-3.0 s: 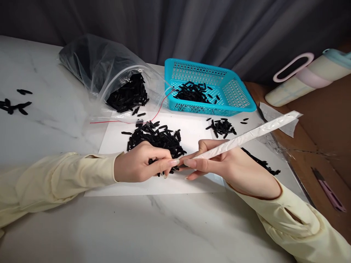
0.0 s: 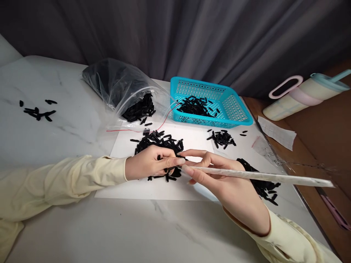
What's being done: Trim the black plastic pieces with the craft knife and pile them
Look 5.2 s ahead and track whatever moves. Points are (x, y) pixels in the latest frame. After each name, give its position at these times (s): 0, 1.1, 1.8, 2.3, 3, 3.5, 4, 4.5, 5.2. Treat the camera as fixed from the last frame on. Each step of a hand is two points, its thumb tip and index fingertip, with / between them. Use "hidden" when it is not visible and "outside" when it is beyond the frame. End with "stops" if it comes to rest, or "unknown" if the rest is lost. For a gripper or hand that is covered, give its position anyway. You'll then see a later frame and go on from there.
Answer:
white-wrapped craft knife: (258, 176) (263, 180) (261, 174) (261, 175) (264, 172) (260, 176) (256, 173) (246, 170) (227, 163)
left hand: (187, 162)/(168, 169) (180, 146)/(177, 166) (180, 146)/(177, 169) (179, 145)/(175, 169) (181, 149)/(170, 168) (183, 150)/(170, 167) (183, 154)/(171, 168) (182, 149)/(168, 167) (180, 147)/(167, 165)
right hand: (188, 166)/(202, 182) (192, 161)/(203, 177) (192, 158)/(203, 171) (193, 159)/(205, 173) (198, 158)/(211, 172) (191, 160)/(205, 174) (190, 161)/(203, 174) (189, 159)/(199, 171) (189, 158)/(196, 166)

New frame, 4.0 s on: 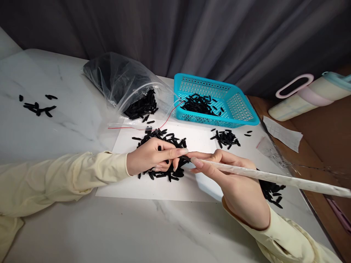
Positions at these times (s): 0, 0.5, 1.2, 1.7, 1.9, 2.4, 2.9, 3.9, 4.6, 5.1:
white-wrapped craft knife: (268, 177) (257, 173) (235, 165) (227, 157) (243, 158) (266, 181) (267, 199) (268, 204) (263, 219) (252, 222)
small black plastic piece: (184, 156) (184, 156) (183, 155) (183, 157) (183, 156) (183, 157) (183, 157) (183, 154) (233, 140) hidden
handful of black plastic pieces: (165, 161) (165, 160) (165, 160) (165, 161) (165, 161) (166, 162) (166, 163) (166, 161) (188, 160) (204, 160)
left hand: (187, 154)/(174, 169) (186, 149)/(172, 168) (185, 147)/(171, 165) (183, 150)/(170, 166) (184, 151)/(170, 168) (184, 151)/(170, 169) (185, 152)/(172, 168) (185, 149)/(170, 166) (236, 140)/(222, 141) (232, 142)/(216, 157)
right hand: (196, 161)/(209, 176) (195, 160)/(205, 172) (194, 159)/(201, 167) (196, 158)/(204, 167) (199, 156)/(211, 168) (195, 163)/(209, 177) (194, 166)/(204, 178) (203, 163)/(212, 173) (234, 175)/(224, 175) (238, 174)/(221, 163)

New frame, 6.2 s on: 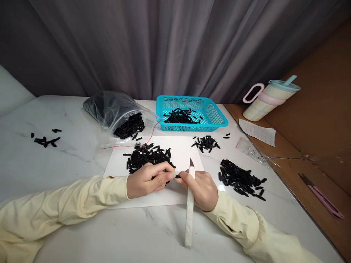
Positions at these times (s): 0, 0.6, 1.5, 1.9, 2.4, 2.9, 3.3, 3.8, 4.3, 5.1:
white-wrapped craft knife: (190, 203) (202, 196) stops
small black plastic piece: (177, 176) (175, 176) (175, 181) (176, 168) (181, 174) (177, 173) (178, 176) stops
left hand: (173, 173)/(172, 181) (171, 170)/(169, 180) (171, 174)/(170, 183) (172, 168)/(165, 176) (176, 176)/(174, 189) (173, 168)/(172, 183) (173, 173)/(167, 188) (171, 174)/(166, 187) (171, 174)/(165, 188) (172, 174)/(160, 189)
right hand: (178, 180)/(178, 178) (179, 183)/(178, 176) (177, 187)/(175, 185) (181, 173)/(174, 161) (180, 175)/(182, 173) (182, 178)/(178, 178) (182, 177)/(178, 169) (182, 178)/(178, 173) (180, 180)/(176, 180) (179, 181)/(177, 182)

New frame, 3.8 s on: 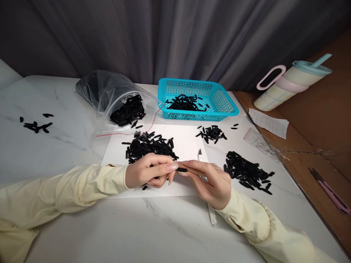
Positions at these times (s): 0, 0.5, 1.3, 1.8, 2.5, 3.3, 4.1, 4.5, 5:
small black plastic piece: (182, 169) (181, 170) (181, 171) (181, 171) (181, 172) (190, 97) hidden hidden hidden
handful of black plastic pieces: hidden hidden hidden hidden hidden (155, 162) (160, 160) (157, 165) (156, 170)
left hand: (175, 166)/(168, 180) (175, 166)/(168, 181) (176, 166)/(163, 181) (176, 166)/(162, 182) (177, 167)/(163, 183) (168, 135)/(176, 157) (182, 160)/(178, 165) (177, 164)/(177, 165) (174, 167)/(178, 166)
right hand: (186, 170)/(183, 165) (185, 173)/(180, 172) (184, 174)/(181, 175) (185, 174)/(182, 176) (185, 175)/(184, 179) (190, 102)/(196, 105) (188, 169)/(186, 167) (188, 170)/(187, 165) (189, 171)/(187, 168)

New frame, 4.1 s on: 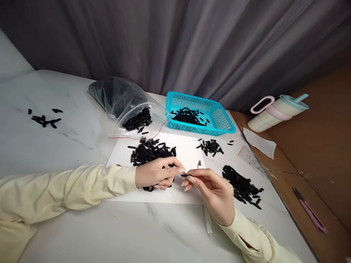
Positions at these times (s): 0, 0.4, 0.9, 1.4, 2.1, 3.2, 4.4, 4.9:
small black plastic piece: (185, 175) (187, 174) (187, 176) (186, 177) (182, 180) (189, 182) (186, 182) (185, 181)
handful of black plastic pieces: (166, 167) (163, 171) (161, 176) (161, 177) (162, 172) stops
left hand: (187, 169)/(181, 173) (182, 172)/(181, 173) (178, 175)/(181, 174) (177, 175)/(178, 179) (187, 175)/(183, 177) (186, 177)/(178, 181) (185, 174)/(176, 177) (184, 172)/(176, 179)
right hand: (191, 178)/(190, 176) (191, 179)/(191, 174) (193, 180)/(191, 177) (192, 180)/(189, 179) (182, 189)/(181, 170) (193, 187)/(195, 178) (192, 185)/(186, 182) (190, 185)/(184, 182)

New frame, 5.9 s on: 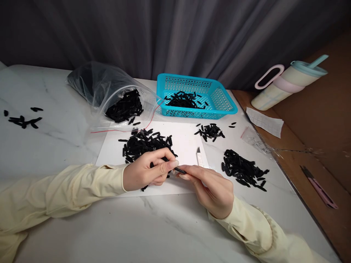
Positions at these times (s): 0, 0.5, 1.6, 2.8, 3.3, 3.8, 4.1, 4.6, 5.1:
white-wrapped craft knife: (205, 185) (205, 185) (205, 185) (212, 188) (235, 156) (245, 157) (256, 158) (254, 169) (258, 179)
small black plastic piece: (180, 170) (180, 171) (181, 170) (178, 171) (178, 169) (176, 166) stops
left hand: (178, 161)/(171, 168) (177, 161)/(170, 170) (176, 164)/(175, 175) (177, 166)/(169, 176) (180, 163)/(170, 174) (174, 163)/(167, 173) stops
right hand: (185, 174)/(179, 170) (187, 174)/(179, 172) (186, 173)/(180, 173) (216, 162)/(208, 165) (199, 169)/(196, 172) unknown

